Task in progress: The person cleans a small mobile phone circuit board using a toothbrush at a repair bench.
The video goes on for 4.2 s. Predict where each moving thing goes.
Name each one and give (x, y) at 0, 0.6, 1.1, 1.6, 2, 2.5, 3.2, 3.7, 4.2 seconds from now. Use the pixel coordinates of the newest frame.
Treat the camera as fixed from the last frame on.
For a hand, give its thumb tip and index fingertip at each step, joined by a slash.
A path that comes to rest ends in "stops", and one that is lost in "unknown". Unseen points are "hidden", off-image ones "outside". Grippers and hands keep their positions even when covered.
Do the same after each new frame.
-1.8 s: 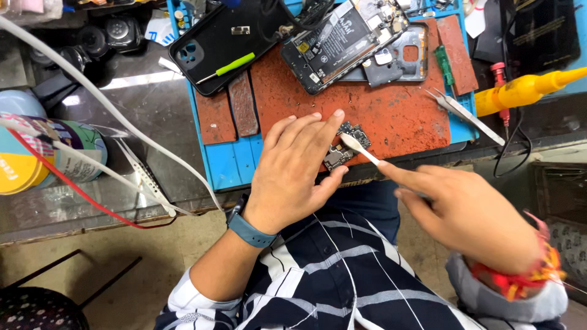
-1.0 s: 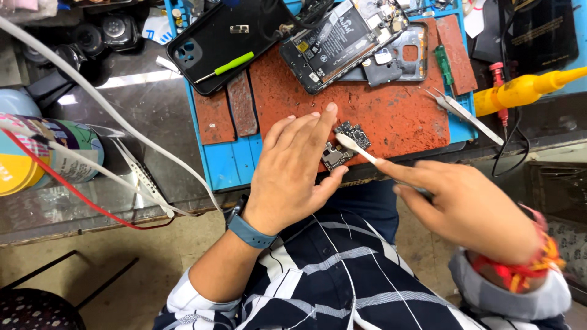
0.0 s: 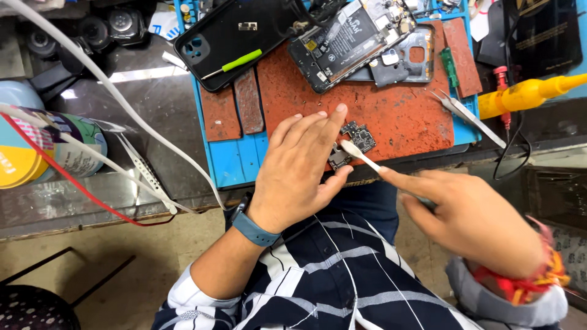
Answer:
right hand: (401, 202)/(377, 166) (402, 197)/(380, 157) (407, 199)/(385, 162) stops

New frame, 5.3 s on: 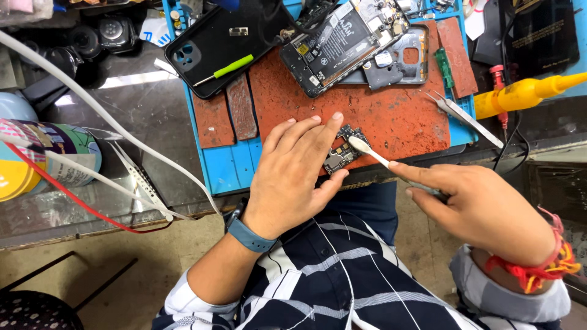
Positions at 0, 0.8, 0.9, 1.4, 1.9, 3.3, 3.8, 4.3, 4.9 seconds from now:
white toothbrush with grey-green handle: (387, 164) (379, 157) (385, 161) (385, 163) (382, 157) (380, 160) (384, 166) (378, 164) (397, 172)
right hand: (408, 197)/(384, 158) (403, 192)/(382, 156) (408, 195)/(385, 157) (410, 195)/(387, 161) (407, 191)/(385, 155) (407, 191)/(386, 160) (409, 195)/(385, 164) (405, 193)/(383, 164) (421, 199)/(399, 173)

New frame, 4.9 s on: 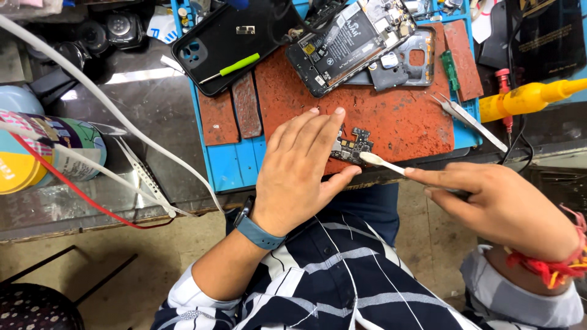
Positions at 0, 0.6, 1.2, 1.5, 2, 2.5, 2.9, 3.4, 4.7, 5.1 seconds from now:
white toothbrush with grey-green handle: (403, 171) (384, 168) (378, 162) (387, 167) (400, 162) (382, 155) (394, 156) (403, 160) (379, 156) (374, 147)
small phone circuit board: (350, 148) (350, 147) (350, 150) (351, 150) (351, 150) (353, 151) (360, 152) (363, 152) (347, 137) (345, 138)
left hand: (356, 171)/(338, 109) (355, 170)/(338, 109) (352, 169)/(340, 113) (352, 170)/(341, 114) (353, 168)/(341, 114) (353, 170)/(343, 116) (353, 169)/(351, 131) (351, 167)/(349, 140) (340, 157)/(331, 133) (338, 156)/(330, 133)
right hand: (426, 198)/(405, 172) (409, 197)/(387, 167) (408, 193)/(385, 162) (414, 194)/(392, 166) (426, 193)/(404, 163) (410, 186)/(390, 155) (416, 185)/(399, 154) (427, 188)/(409, 159) (395, 193)/(382, 152) (390, 188)/(376, 147)

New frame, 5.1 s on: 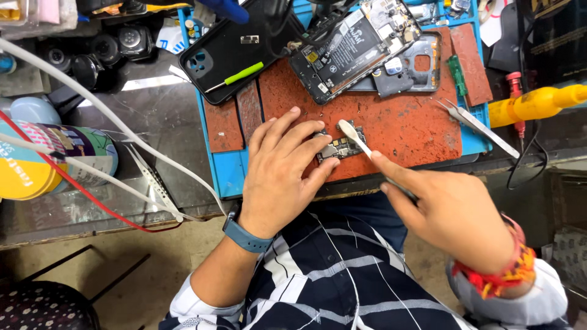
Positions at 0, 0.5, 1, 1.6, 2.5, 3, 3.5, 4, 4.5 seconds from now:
white toothbrush with grey-green handle: (371, 154) (380, 170) (369, 153) (370, 156) (364, 156) (371, 163) (368, 155) (374, 161) (373, 160)

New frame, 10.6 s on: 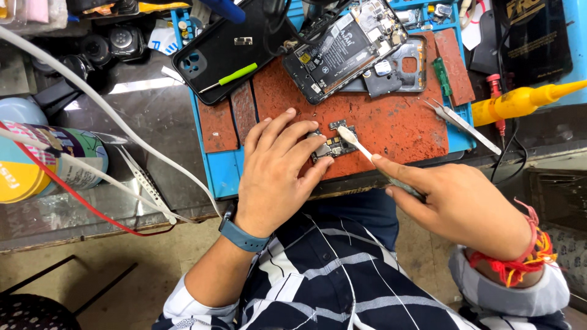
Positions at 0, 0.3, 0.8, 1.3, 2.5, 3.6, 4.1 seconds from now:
white toothbrush with grey-green handle: (371, 158) (369, 155) (368, 156) (362, 152) (371, 159) (367, 157) (357, 153)
right hand: (390, 196)/(370, 155) (385, 195)/(368, 153) (384, 196)/(367, 152) (381, 193)/(365, 149) (391, 196)/(369, 153) (385, 195)/(366, 153) (378, 193)/(359, 149)

